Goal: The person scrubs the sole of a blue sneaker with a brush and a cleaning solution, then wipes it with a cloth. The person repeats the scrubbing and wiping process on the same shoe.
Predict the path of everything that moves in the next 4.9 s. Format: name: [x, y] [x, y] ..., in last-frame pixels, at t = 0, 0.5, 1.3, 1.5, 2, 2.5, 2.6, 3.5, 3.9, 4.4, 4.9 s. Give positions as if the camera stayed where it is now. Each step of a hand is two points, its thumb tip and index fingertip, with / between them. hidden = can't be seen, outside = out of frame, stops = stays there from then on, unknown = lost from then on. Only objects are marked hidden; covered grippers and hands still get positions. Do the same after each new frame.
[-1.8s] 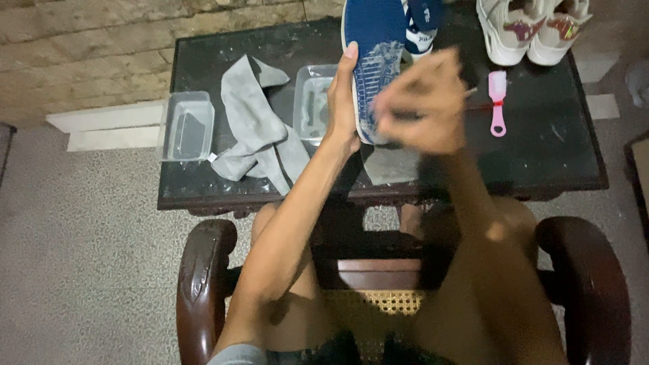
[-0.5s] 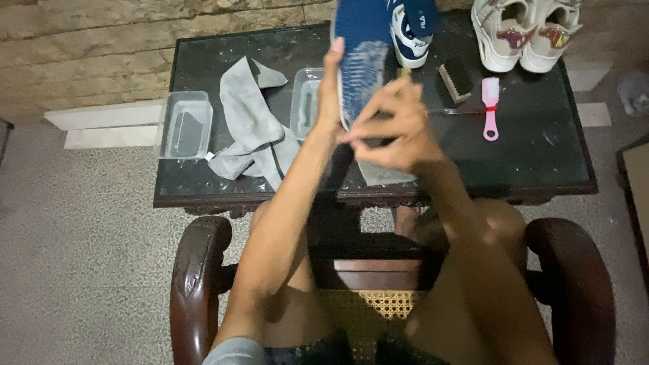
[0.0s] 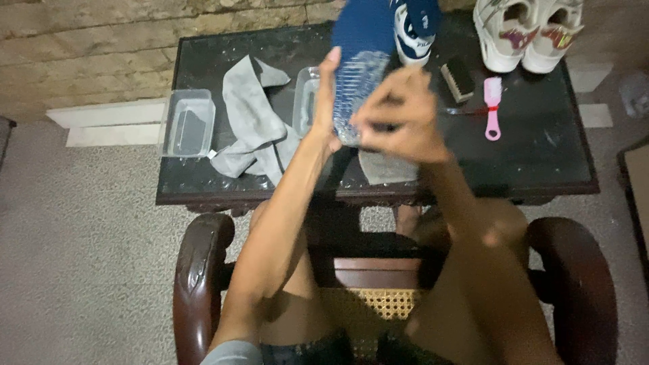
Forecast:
blue-soled sneaker: [360, 59] [375, 67] [375, 52] [371, 54] [384, 57] [358, 48] [351, 48] [344, 45] [351, 47] stops
wooden brush with pale yellow bristles: [387, 125] [416, 93] [397, 103] [375, 131] [395, 114] [377, 139] [384, 127] [368, 139] [380, 130] [398, 108] [379, 128]
left hand: [334, 55]/[368, 65] [352, 62]/[379, 78] [352, 54]/[372, 55] [354, 58]/[366, 69] [360, 62]/[373, 68] [337, 48]/[349, 45] [331, 48]/[351, 52] [323, 49]/[340, 63] [334, 54]/[353, 56] [328, 53]/[347, 53] [337, 56]/[349, 72]
right hand: [359, 115]/[357, 124] [379, 84]/[375, 84] [368, 98]/[367, 99] [352, 127]/[352, 131] [361, 104]/[358, 106] [355, 120]/[352, 128] [359, 118]/[355, 119] [349, 124]/[346, 126] [354, 119]/[354, 119] [369, 100]/[364, 99] [359, 113]/[354, 114]

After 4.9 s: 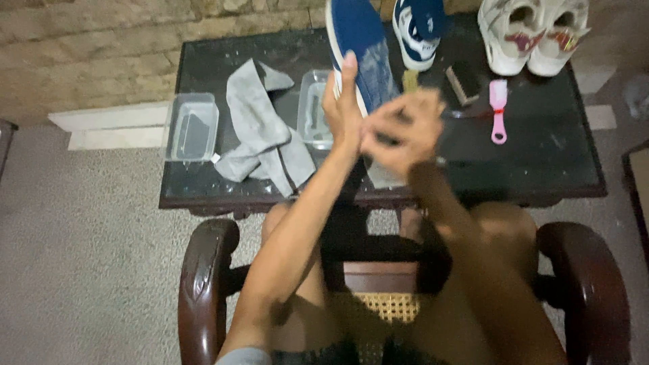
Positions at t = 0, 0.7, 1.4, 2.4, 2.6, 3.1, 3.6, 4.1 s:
blue-soled sneaker: [361, 55] [392, 64] [414, 62] [404, 61] [383, 57] [392, 60] [395, 61] [364, 71]
wooden brush with pale yellow bristles: [389, 134] [395, 118] [414, 109] [406, 113] [373, 145] [393, 125] [383, 148] [458, 99]
left hand: [347, 62]/[358, 77] [373, 76]/[380, 78] [386, 75]/[393, 82] [378, 77]/[380, 94] [364, 67]/[375, 86] [367, 72]/[380, 80] [366, 75]/[379, 89] [330, 67]/[377, 66]
right hand: [369, 119]/[365, 120] [363, 119]/[364, 116] [379, 104]/[383, 107] [374, 108]/[375, 110] [349, 141]/[352, 144] [361, 118]/[358, 119] [360, 131]/[364, 135] [490, 71]/[472, 75]

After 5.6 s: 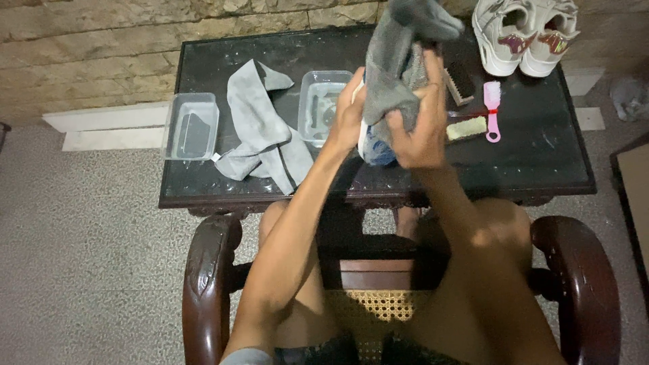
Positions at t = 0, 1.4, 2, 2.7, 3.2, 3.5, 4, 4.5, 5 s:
blue-soled sneaker: [376, 142] [393, 68] [390, 44] [354, 45] [369, 39] [369, 48] [357, 45] [360, 56] [361, 58]
dark gray cloth: [398, 63] [455, 83] [438, 82] [425, 107] [388, 102] [408, 102] [420, 77] [419, 96] [410, 101]
left hand: [369, 80]/[384, 78] [370, 80]/[389, 56] [367, 75]/[378, 72] [329, 55]/[353, 53] [343, 54]/[362, 53] [343, 54]/[361, 47] [329, 51]/[349, 37] [327, 51]/[360, 43] [327, 52]/[363, 38]
right hand: [400, 116]/[412, 76] [415, 84]/[437, 77] [392, 110]/[392, 105] [385, 114]/[396, 88] [369, 124]/[367, 105] [393, 110]/[408, 100] [361, 118]/[371, 103] [394, 108]/[394, 93] [376, 108]/[396, 88]

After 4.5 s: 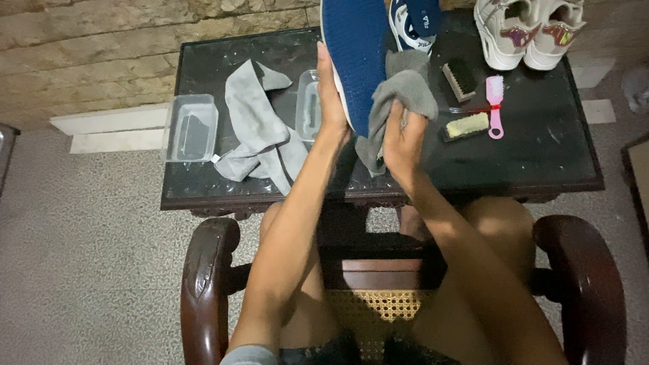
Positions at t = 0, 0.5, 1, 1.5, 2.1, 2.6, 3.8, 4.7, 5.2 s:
blue-soled sneaker: [355, 53] [356, 55] [353, 58] [351, 59] [300, 62] [280, 70] [301, 67] [311, 61] [350, 63]
wooden brush with pale yellow bristles: [467, 127] [467, 127] [467, 127] [454, 131] [427, 87] [318, 112] [350, 124] [396, 135] [429, 68]
dark gray cloth: [403, 97] [394, 103] [415, 117] [382, 158] stops
left hand: [320, 49]/[355, 40] [320, 50]/[357, 35] [319, 55]/[359, 52] [316, 53]/[357, 46] [261, 55]/[315, 46] [235, 62]/[284, 45] [259, 58]/[312, 47] [273, 54]/[327, 47] [319, 56]/[358, 48]
right hand: [391, 106]/[391, 90] [372, 106]/[393, 85] [391, 131]/[394, 119] [459, 148]/[448, 122] [445, 79]/[448, 55] [343, 117]/[336, 104] [370, 128]/[356, 114] [412, 147]/[405, 117] [421, 83]/[453, 45]

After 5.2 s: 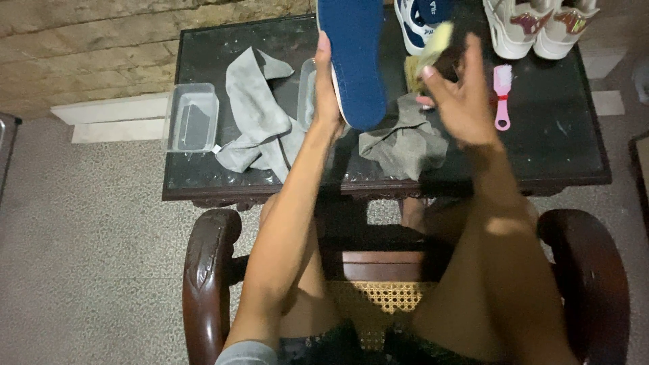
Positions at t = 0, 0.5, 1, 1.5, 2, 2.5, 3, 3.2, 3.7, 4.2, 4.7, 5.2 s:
blue-soled sneaker: [353, 49] [375, 46] [364, 38] [356, 38] [358, 45] [370, 32] [368, 40] [359, 43] [337, 48] [351, 45] [357, 40] [378, 44]
wooden brush with pale yellow bristles: [437, 53] [397, 85] [381, 115] [385, 111] [404, 79] [377, 117] [390, 109] [385, 96] [393, 90] [398, 97] [374, 119] [395, 103]
left hand: [320, 42]/[361, 33] [354, 41]/[363, 58] [340, 29]/[369, 31] [328, 29]/[368, 36] [328, 29]/[365, 23] [345, 28]/[366, 26] [339, 26]/[360, 21] [334, 33]/[358, 38] [306, 42]/[348, 46] [327, 39]/[350, 40] [334, 33]/[361, 52] [357, 40]/[369, 36]
right hand: [427, 71]/[462, 30] [371, 97]/[380, 71] [357, 129]/[360, 113] [360, 115]/[362, 103] [366, 94]/[370, 80] [348, 124]/[354, 114] [360, 112]/[362, 105] [351, 111]/[358, 99] [360, 107]/[365, 91] [363, 101]/[368, 88] [351, 121]/[354, 113] [365, 109]/[366, 94]

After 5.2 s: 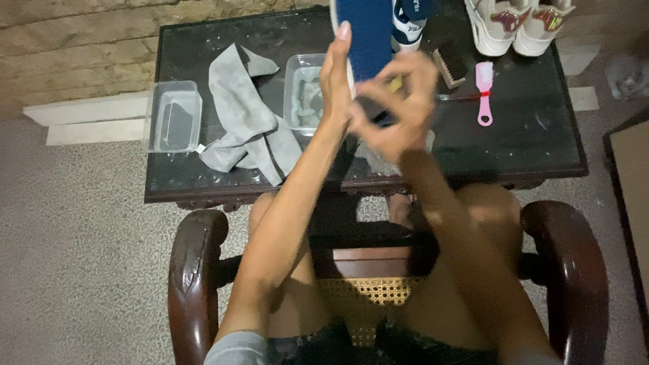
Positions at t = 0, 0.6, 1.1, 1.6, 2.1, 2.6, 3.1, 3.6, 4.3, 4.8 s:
blue-soled sneaker: [365, 41] [376, 37] [370, 45] [376, 42] [377, 40] [354, 44] [382, 58] [385, 42] [387, 47] [381, 39]
wooden brush with pale yellow bristles: [383, 98] [362, 107] [390, 78] [400, 77] [381, 93] [371, 104] [416, 73] [371, 112] [401, 76] [370, 105]
left hand: [344, 36]/[356, 32] [369, 67]/[364, 40] [348, 48]/[362, 45] [353, 47]/[367, 50] [357, 46]/[368, 53] [329, 43]/[363, 50] [353, 60]/[376, 58] [355, 49]/[368, 70] [354, 52]/[379, 51] [348, 48]/[364, 58]
right hand: [354, 105]/[355, 90] [332, 124]/[336, 111] [360, 88]/[362, 74] [368, 78]/[367, 65] [355, 98]/[359, 87] [345, 111]/[350, 102] [374, 81]/[377, 73] [350, 115]/[353, 110] [367, 85]/[371, 74] [344, 108]/[347, 104]

